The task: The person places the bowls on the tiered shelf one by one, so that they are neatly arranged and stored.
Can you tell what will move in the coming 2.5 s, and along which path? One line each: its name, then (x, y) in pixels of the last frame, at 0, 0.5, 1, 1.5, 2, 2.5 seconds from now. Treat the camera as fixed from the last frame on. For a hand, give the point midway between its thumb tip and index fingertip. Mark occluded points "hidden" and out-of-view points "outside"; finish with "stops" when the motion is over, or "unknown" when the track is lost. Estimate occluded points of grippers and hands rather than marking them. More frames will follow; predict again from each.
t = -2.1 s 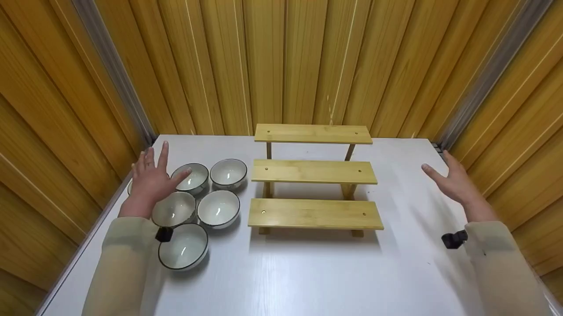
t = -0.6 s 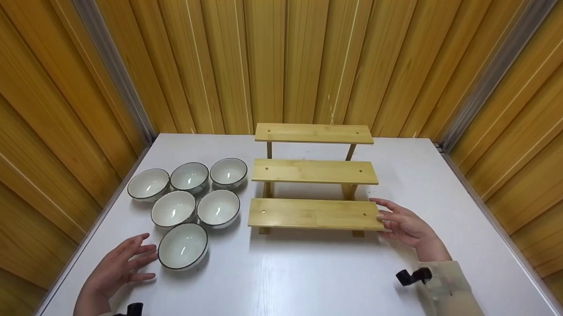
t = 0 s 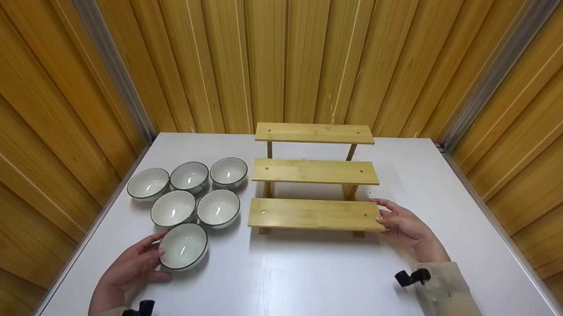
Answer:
white bowl with dark rim: (184, 247) (185, 249) (199, 229) (231, 195) (273, 169) (307, 141)
left hand: (173, 243) (178, 247) (190, 227) (219, 192) (262, 166) (296, 141)

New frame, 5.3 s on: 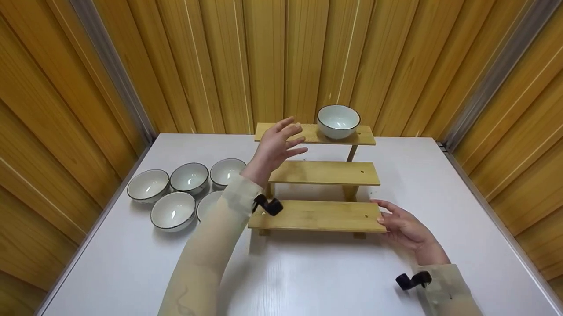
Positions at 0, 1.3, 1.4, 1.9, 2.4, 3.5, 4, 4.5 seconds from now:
white bowl with dark rim: (173, 212) (173, 212) (173, 212) (173, 212) (173, 212) (173, 201) (209, 175) (252, 143)
left hand: (302, 125) (133, 203) (131, 209) (158, 218) (164, 218) (161, 204) (195, 174) (239, 141)

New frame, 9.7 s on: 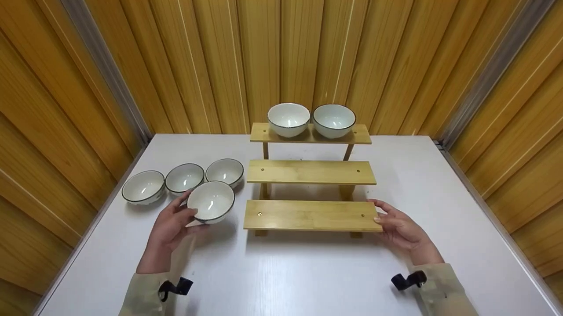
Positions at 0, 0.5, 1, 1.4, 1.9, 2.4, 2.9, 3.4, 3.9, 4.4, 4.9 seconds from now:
white bowl with dark rim: (210, 202) (238, 183) (287, 164) (318, 161) (336, 161) stops
left hand: (198, 203) (225, 181) (276, 159) (307, 156) (325, 156) (327, 156) (319, 158) (286, 162) (226, 173) (143, 197) (124, 199)

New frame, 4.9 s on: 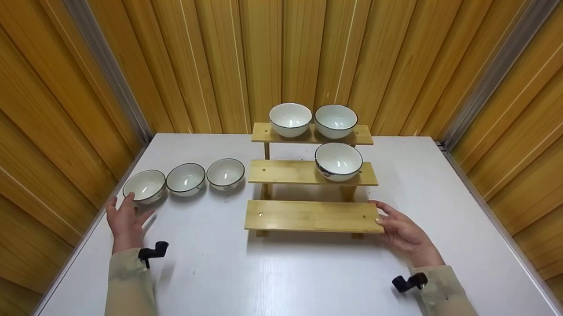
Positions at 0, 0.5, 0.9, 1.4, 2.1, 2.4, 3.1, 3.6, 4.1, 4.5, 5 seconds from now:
white bowl with dark rim: (144, 187) (144, 187) (143, 188) (138, 186) (186, 166) (220, 165) (276, 162) (289, 160) stops
left hand: (125, 198) (135, 197) (134, 198) (129, 195) (174, 170) (207, 165) (266, 158) (279, 155) (281, 155) (271, 156) (236, 157)

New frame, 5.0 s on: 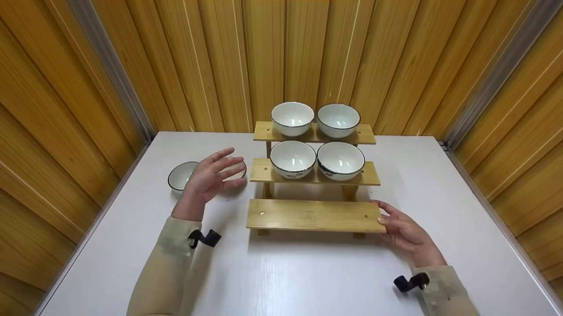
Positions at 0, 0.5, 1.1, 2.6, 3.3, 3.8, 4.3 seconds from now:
white bowl with dark rim: (182, 177) (182, 177) (182, 177) (183, 180) (196, 179) (232, 193) (270, 204)
left hand: (238, 156) (186, 157) (154, 181) (173, 188) (182, 185) (218, 194) (259, 201)

